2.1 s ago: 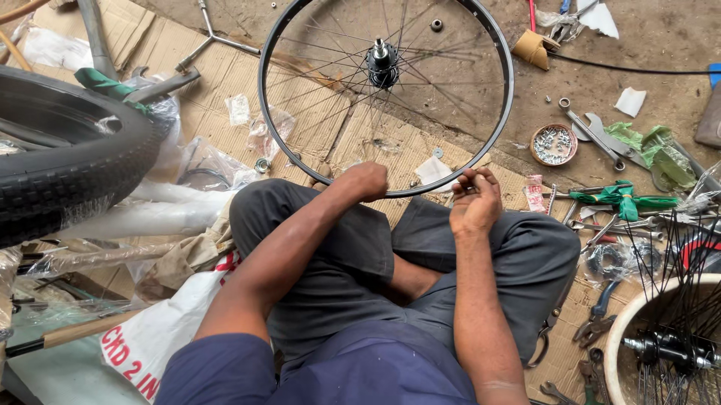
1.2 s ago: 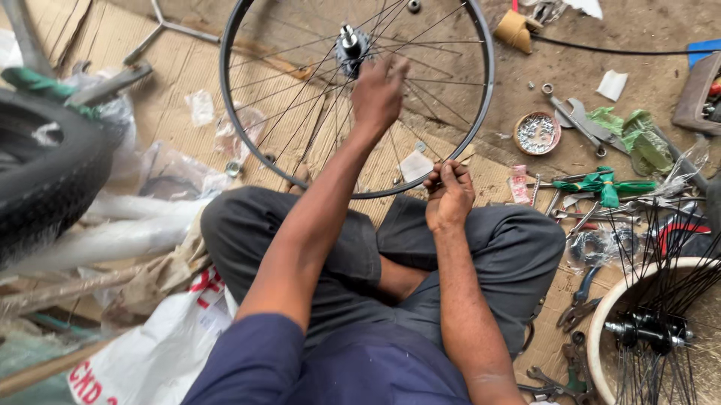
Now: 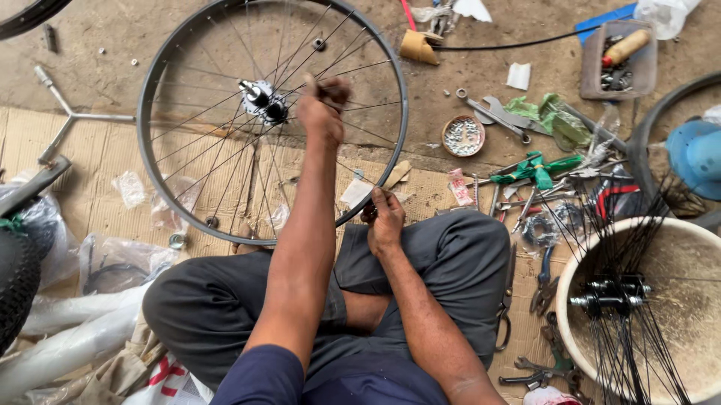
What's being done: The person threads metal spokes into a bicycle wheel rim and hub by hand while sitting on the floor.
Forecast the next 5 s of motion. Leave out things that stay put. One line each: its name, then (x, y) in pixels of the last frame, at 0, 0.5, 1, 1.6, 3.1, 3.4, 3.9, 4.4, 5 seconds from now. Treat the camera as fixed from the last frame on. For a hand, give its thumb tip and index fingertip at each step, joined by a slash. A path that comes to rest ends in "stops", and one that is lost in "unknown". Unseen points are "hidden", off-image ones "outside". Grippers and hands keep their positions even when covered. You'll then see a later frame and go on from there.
spoked bicycle wheel with black rim: (272, 115) (277, 103) (276, 112) (270, 116) (278, 111) (276, 114) (281, 121) (282, 113) (254, 113)
left hand: (304, 77)/(326, 83) (329, 158)/(331, 157) (290, 90)/(303, 111) (285, 92)/(305, 109) (294, 97)/(297, 105) (273, 152)/(256, 144) (263, 149)/(263, 148) (281, 149)/(274, 150) (290, 144)/(279, 137)
right hand: (378, 190)/(374, 196) (383, 185)/(379, 191) (389, 191)/(385, 197) (382, 190)/(378, 200) (383, 187)/(380, 194) (381, 186)/(383, 185) (368, 72)/(374, 71) (321, 42)/(335, 37) outside

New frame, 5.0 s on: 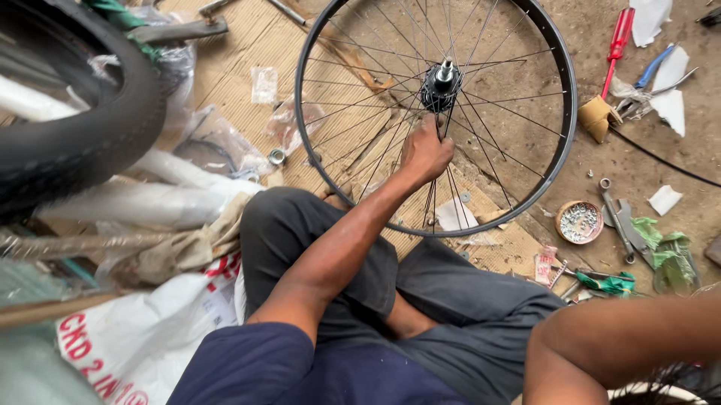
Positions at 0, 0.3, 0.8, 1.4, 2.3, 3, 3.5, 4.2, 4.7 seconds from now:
spoked bicycle wheel with black rim: (436, 96) (445, 85) (442, 101) (443, 108) (445, 112) (451, 106) (458, 107) (451, 161) (430, 161)
small tan cardboard scrap: (493, 217) (493, 217) (493, 217) (493, 217) (493, 217) (493, 217) hidden hidden (511, 217)
left hand: (447, 142)/(438, 129) (455, 133)/(444, 126) (446, 126)/(442, 122) (444, 135)/(444, 131) (468, 140)/(465, 142) (454, 131)/(458, 137) (437, 165)/(439, 159) (451, 197)/(445, 199) (462, 219)/(454, 213)
right hand: (619, 59)/(624, 62) (655, 35)/(659, 34) (585, 227)/(587, 230) (529, 220)/(529, 220) (496, 235)/(498, 237) (511, 228)/(494, 237) (536, 223)/(517, 232) (543, 222)/(533, 227) (515, 218)/(511, 219)

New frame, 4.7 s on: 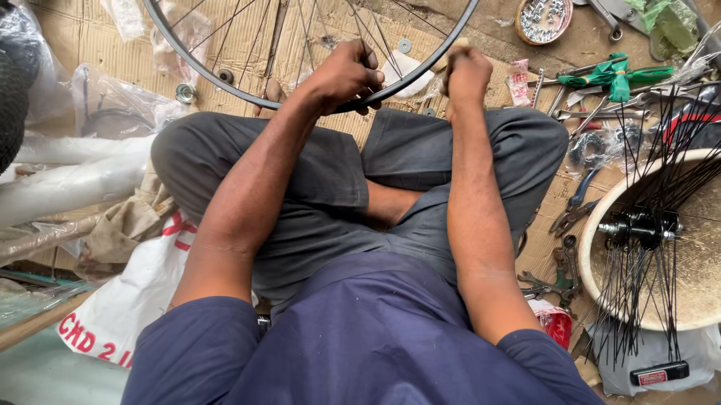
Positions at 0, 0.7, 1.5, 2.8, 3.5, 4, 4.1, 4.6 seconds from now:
spoked bicycle wheel with black rim: (313, 11) outside outside outside outside outside outside outside
small tan cardboard scrap: (455, 48) (623, 28) (631, 66) stops
left hand: (382, 70)/(372, 67) (383, 68)/(373, 62) (393, 62)/(384, 66) (398, 59)/(387, 58) (398, 74)/(383, 66) (406, 79)/(392, 84) (404, 84)/(397, 86) (402, 79)/(389, 83)
right hand: (457, 47)/(454, 50) (626, 58)/(596, 73) (437, 96)/(438, 86) (406, 90)/(411, 88) (397, 94)/(412, 96) (402, 96)/(413, 94) stops

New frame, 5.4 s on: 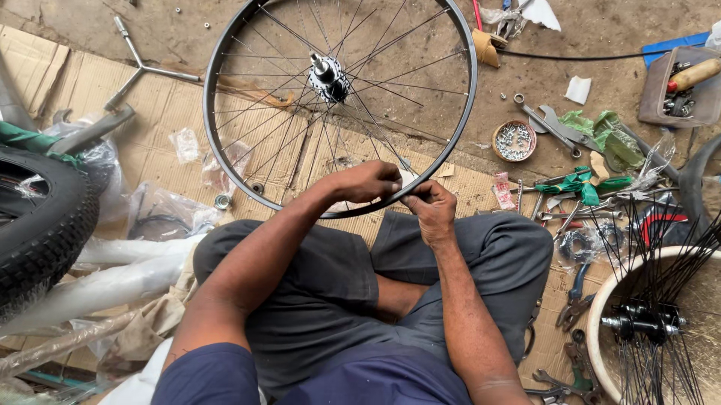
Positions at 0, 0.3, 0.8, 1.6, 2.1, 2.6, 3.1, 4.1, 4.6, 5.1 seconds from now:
spoked bicycle wheel with black rim: (339, 84) (339, 84) (336, 87) (327, 96) (333, 104) (334, 119) (338, 122) (342, 106) (339, 102) (338, 99)
left hand: (402, 185)/(394, 190) (401, 185)/(395, 188) (399, 185)/(386, 190) (371, 186)/(368, 185) (395, 181)/(391, 175) (398, 177)/(394, 188) (405, 177)/(401, 189) (405, 186)/(399, 193) (404, 186)/(395, 195) (401, 186)/(395, 189)
right hand: (406, 197)/(410, 195) (406, 196)/(410, 194) (399, 196)/(404, 196) (456, 180)/(446, 174) (447, 180)/(444, 178) (418, 200)/(418, 193) (408, 195)/(414, 195) (408, 197)/(416, 195) (404, 199)/(409, 198) (404, 198)/(408, 198)

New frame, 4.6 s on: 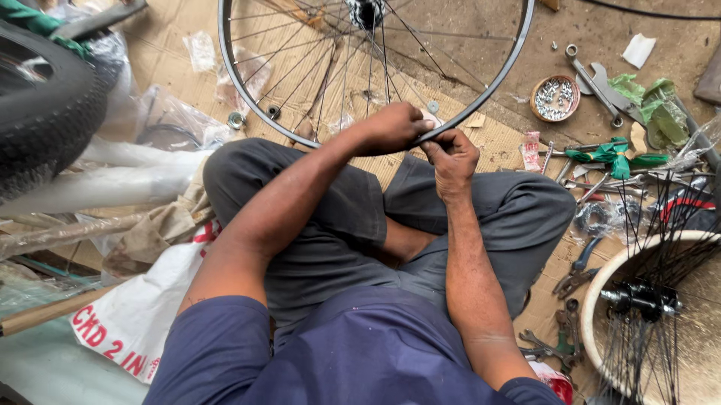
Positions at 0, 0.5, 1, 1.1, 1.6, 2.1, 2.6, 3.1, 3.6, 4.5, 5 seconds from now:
spoked bicycle wheel with black rim: (374, 13) (372, 10) (375, 13) (375, 13) (376, 13) (371, 19) (361, 30) (364, 20) (366, 18) outside outside
left hand: (429, 127)/(416, 135) (424, 126)/(416, 129) (425, 126)/(418, 128) (424, 125)/(416, 128) (428, 126)/(419, 132) (425, 119)/(403, 137) (375, 90)/(353, 96) (380, 44)/(375, 52) (391, 93)/(390, 104) (418, 110)/(411, 114) (420, 105)/(411, 106)
right hand: (426, 140)/(432, 140) (425, 140)/(430, 140) (428, 137)/(433, 139) (429, 138)/(433, 140) (429, 139)/(433, 140) (446, 124)/(448, 123) (548, 104)/(555, 90) (532, 105)/(540, 88) (548, 95)/(544, 90) (564, 95)/(572, 85) (426, 146)/(428, 140)

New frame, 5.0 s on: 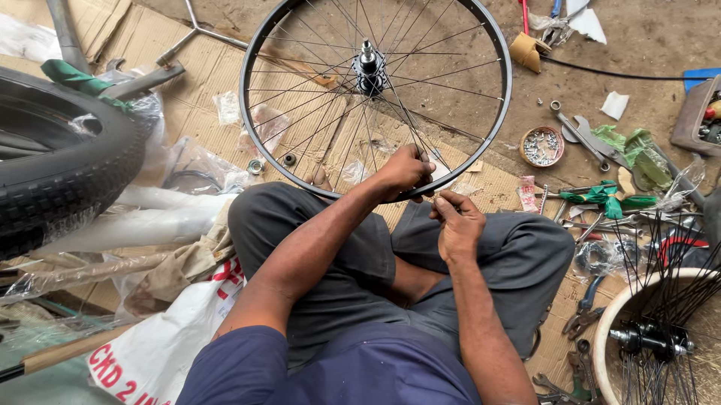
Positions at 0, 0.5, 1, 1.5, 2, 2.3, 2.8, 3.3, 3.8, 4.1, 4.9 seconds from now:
left hand: (435, 163)/(427, 164) (438, 166)/(429, 167) (436, 166)/(428, 169) (438, 165)/(429, 166) (438, 166)/(429, 169) (433, 178)/(422, 171) (433, 179)/(426, 180) (437, 178)/(424, 181) (435, 177)/(423, 179) (434, 178)/(424, 180) (434, 171)/(420, 176)
right hand: (441, 199)/(443, 193) (431, 191)/(437, 190) (433, 190)/(438, 191) (435, 189)/(440, 188) (428, 189)/(432, 189) (429, 190)/(435, 187) (432, 192)/(436, 189) (436, 190)/(438, 189) (435, 191)/(438, 190) (435, 191)/(438, 190) (431, 187)/(434, 185)

